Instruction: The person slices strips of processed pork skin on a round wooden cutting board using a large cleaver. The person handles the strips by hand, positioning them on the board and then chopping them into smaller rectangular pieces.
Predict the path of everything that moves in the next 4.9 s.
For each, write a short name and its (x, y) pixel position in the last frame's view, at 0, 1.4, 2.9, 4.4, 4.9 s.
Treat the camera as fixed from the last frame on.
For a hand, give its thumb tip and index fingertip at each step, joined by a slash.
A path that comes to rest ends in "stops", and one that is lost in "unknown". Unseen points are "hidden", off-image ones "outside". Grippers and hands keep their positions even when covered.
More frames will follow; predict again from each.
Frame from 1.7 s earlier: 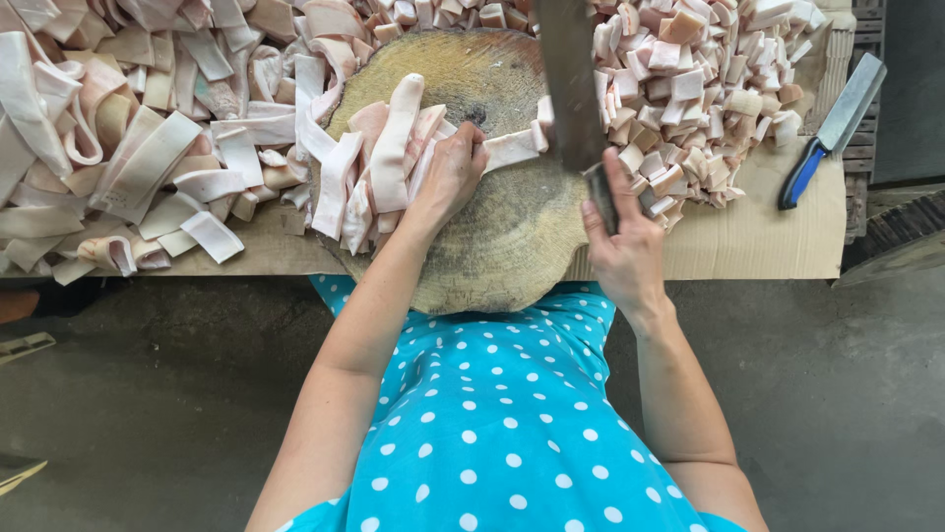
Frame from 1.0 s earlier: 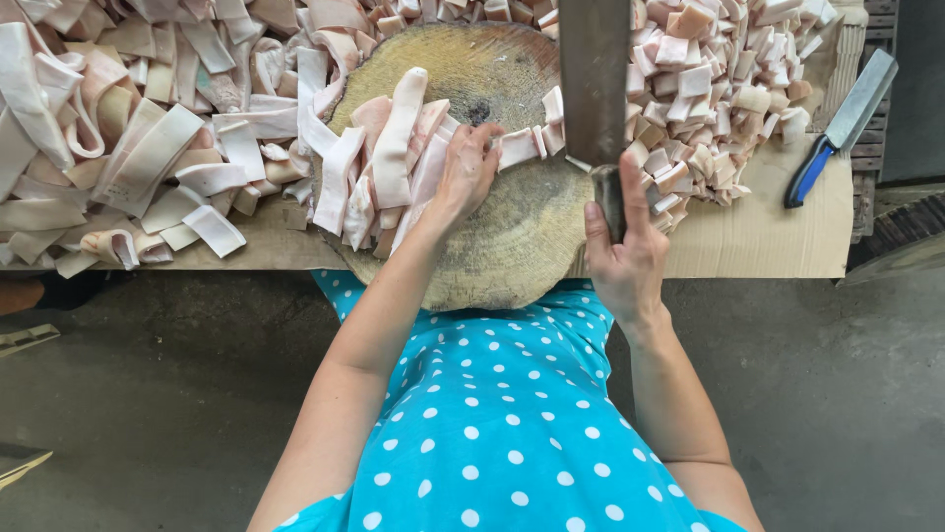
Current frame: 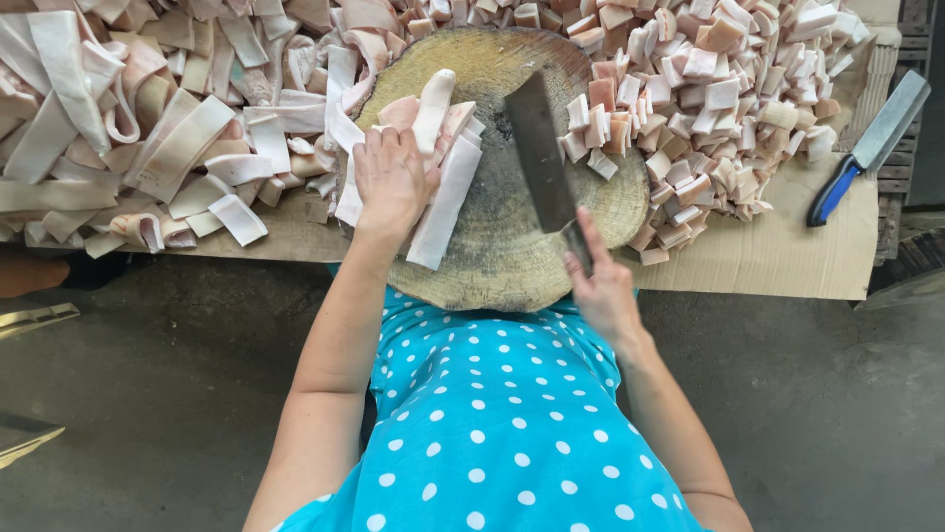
large steel cleaver: (542, 163) (581, 117) (627, 108) (583, 136) (614, 97)
long pale pork skin strip: (428, 121) (534, 148) (531, 157) hidden hidden
left hand: (434, 172)/(407, 141) (498, 153)/(497, 139) (511, 159)/(509, 145) (455, 148)/(453, 113) (425, 178)/(395, 147)
right hand: (565, 257)/(586, 209) (588, 217)/(612, 159) (623, 209)/(660, 156) (608, 260)/(632, 207) (657, 179)/(660, 134)

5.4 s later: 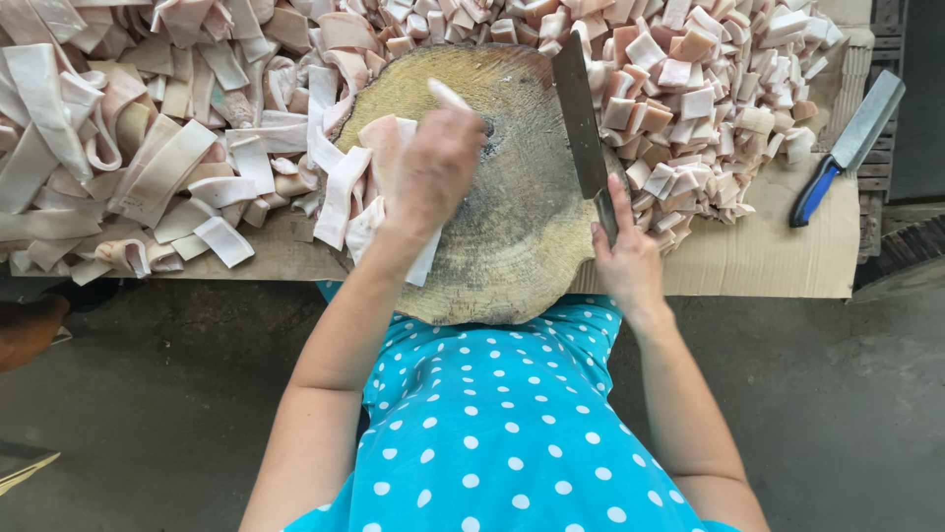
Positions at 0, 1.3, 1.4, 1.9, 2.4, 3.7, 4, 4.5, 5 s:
large steel cleaver: (579, 126) (588, 118) (590, 104) (565, 118) (540, 125) (532, 129) (625, 90) (532, 116) (499, 162)
mottled pink pork skin strip: (447, 103) (516, 163) (515, 163) (512, 165) (509, 170) (509, 172) (521, 166) (506, 178) hidden
left hand: (475, 139)/(475, 129) (486, 165)/(477, 158) (483, 166)/(474, 160) (484, 166)/(475, 158) (490, 166)/(481, 158) (498, 162)/(492, 158) (500, 159)/(496, 151) (496, 174)/(501, 161) (436, 220)/(421, 184)
right hand: (592, 224)/(616, 170) (596, 218)/(628, 163) (599, 219)/(632, 166) (585, 219)/(607, 168) (559, 226)/(576, 170) (556, 229)/(572, 177) (606, 230)/(663, 184) (555, 211)/(577, 154) (528, 259)/(543, 209)

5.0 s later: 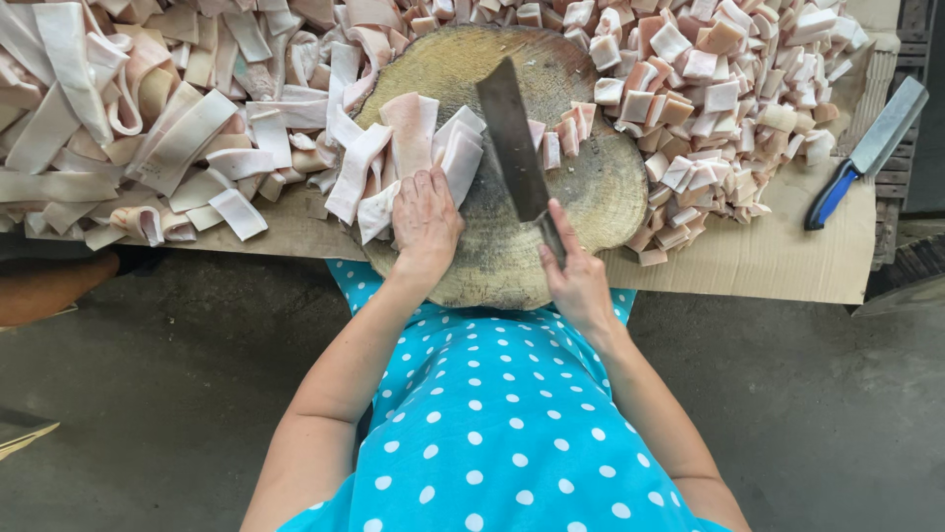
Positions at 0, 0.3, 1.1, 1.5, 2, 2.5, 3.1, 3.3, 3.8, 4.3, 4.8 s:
large steel cleaver: (515, 148) (610, 124) (612, 114) (575, 96) (631, 79) (654, 76) (606, 89) (648, 68) (582, 108) (555, 106) (533, 98)
long pale pork skin strip: (444, 148) (428, 144) (522, 162) (519, 153) (523, 150) (529, 148) (526, 151) (540, 145) (534, 145) (534, 148) (526, 151)
left hand: (448, 205)/(435, 167) (415, 184)/(401, 155) (478, 155)/(476, 146) (472, 160)/(464, 152) (485, 150)/(479, 144) (498, 148)/(491, 139) (505, 146)/(501, 137) (520, 141)/(513, 132) (516, 141)/(512, 132) (521, 139)/(516, 130) (509, 141)/(504, 132)
right hand: (539, 247)/(556, 198) (612, 217)/(644, 171) (612, 218)/(642, 169) (574, 216)/(605, 164) (608, 202)/(662, 157) (634, 193)/(687, 144) (609, 185)/(640, 132) (635, 180)/(683, 132) (596, 217)/(622, 164) (570, 212)/(592, 157) (552, 219)/(569, 163)

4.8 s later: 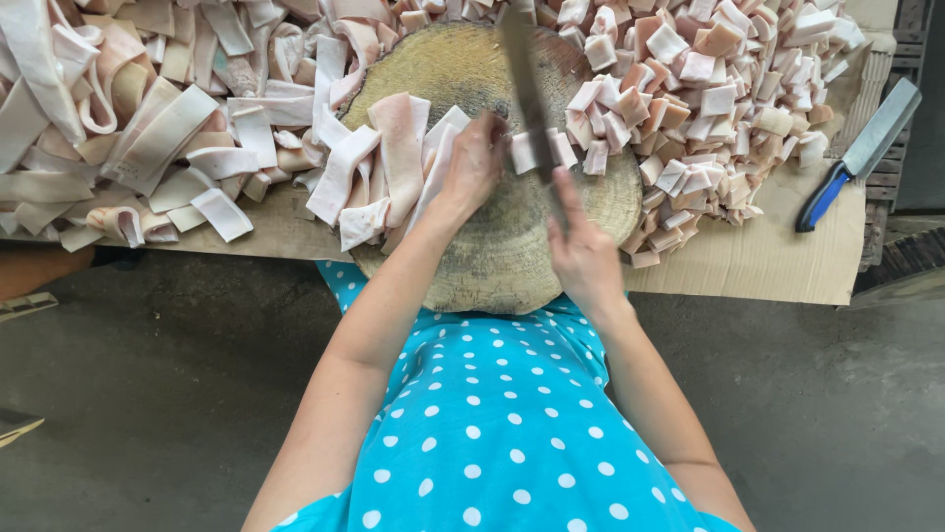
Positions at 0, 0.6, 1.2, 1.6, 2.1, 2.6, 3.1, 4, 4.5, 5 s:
large steel cleaver: (529, 100) (548, 101) (590, 126) (586, 116) (550, 113) (577, 89) (603, 94) (590, 119) (581, 111) (541, 107)
folded pork skin strip: (363, 223) (365, 221) (518, 150) (537, 142) (530, 150) (530, 149) (521, 152) hidden hidden hidden
white pork skin strip: (340, 174) (340, 174) (340, 174) (340, 174) (340, 174) (340, 174) (340, 174) (359, 158) (524, 139) (511, 145)
left hand: (504, 143)/(499, 134) (350, 236)/(348, 194) (526, 190)/(510, 144) (521, 147)/(513, 122) (520, 148)/(511, 137) (505, 139)/(499, 122) (504, 155)/(511, 126) (381, 155)/(380, 130) (487, 147)/(484, 133) (489, 146)/(477, 135)
right hand: (550, 223)/(566, 167) (562, 229)/(595, 173) (595, 225)/(623, 182) (595, 223)/(622, 175) (559, 221)/(582, 166) (569, 220)/(609, 173) (600, 217)/(639, 164) (596, 223)/(627, 173) (587, 218)/(615, 168) (559, 210)/(577, 155)

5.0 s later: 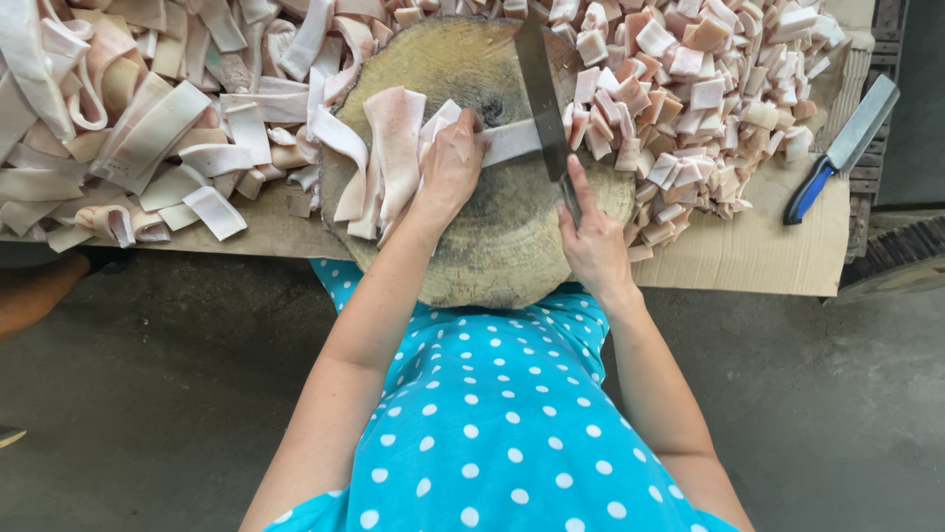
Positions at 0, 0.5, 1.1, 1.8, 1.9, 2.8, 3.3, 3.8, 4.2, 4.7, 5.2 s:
large steel cleaver: (540, 103) (578, 85) (631, 91) (602, 86) (623, 85) (508, 111) (547, 107) (590, 124) (595, 120) (610, 91) (565, 102)
long flat pork skin strip: (435, 169) (435, 169) (435, 169) (435, 169) (435, 169) (435, 169) (443, 158) (467, 215) (517, 156) (517, 152) (501, 153)
left hand: (487, 143)/(475, 132) (491, 145)/(484, 133) (483, 150)/(479, 145) (491, 144)/(483, 137) (493, 144)/(485, 140) (498, 147)/(493, 132) (457, 177)/(436, 141) (437, 224)/(438, 207) (507, 161)/(499, 150) (470, 154)/(466, 141) (463, 155)/(455, 147)
right hand: (558, 207)/(576, 152) (571, 200)/(609, 151) (614, 207)/(658, 157) (603, 208)/(645, 154) (598, 209)/(654, 167) (538, 224)/(548, 169) (554, 232)/(590, 180) (600, 219)/(633, 173) (604, 233)/(636, 183) (610, 207)/(651, 154) (582, 211)/(607, 158)

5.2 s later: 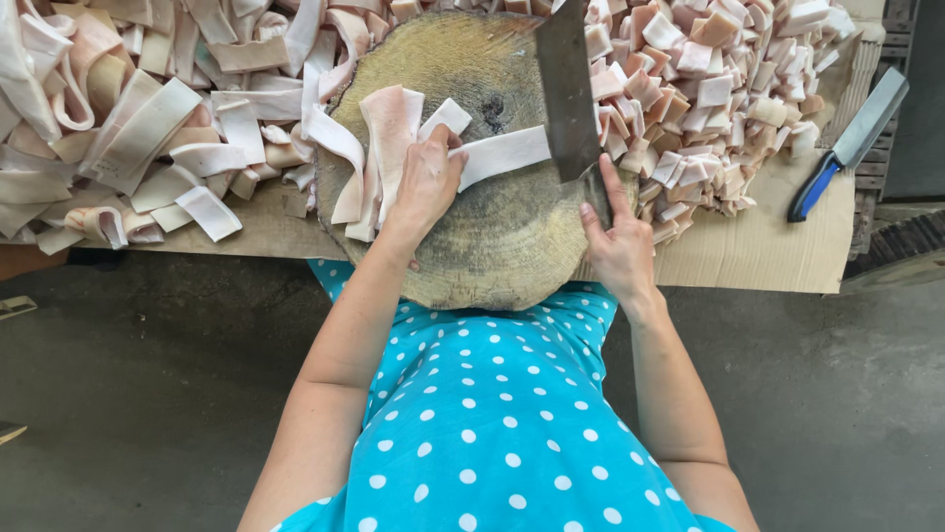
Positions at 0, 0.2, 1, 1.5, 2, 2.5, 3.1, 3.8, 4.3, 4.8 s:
large steel cleaver: (567, 100) (645, 74) (542, 93) (683, 69) (563, 103) (524, 115) (521, 120) (594, 120) (599, 110) (591, 110)
ragged pork skin strip: (422, 177) (422, 177) (422, 177) (422, 177) (422, 177) (422, 177) (435, 169) (493, 129) (530, 168) (535, 169)
left hand: (463, 153)/(455, 145) (472, 147)/(464, 143) (480, 147)/(471, 139) (493, 139)/(487, 133) (494, 140)/(494, 130) (497, 138)/(492, 128) (434, 174)/(423, 140) (486, 143)/(489, 128) (492, 176)/(474, 141) (503, 163)/(490, 111)
right hand: (583, 211)/(610, 157) (623, 203)/(683, 152) (553, 217)/(576, 165) (632, 194)/(700, 149) (578, 216)/(609, 161) (544, 224)/(566, 167) (541, 246)/(569, 194) (600, 224)/(633, 174) (603, 219)/(634, 172) (595, 219)/(627, 167)

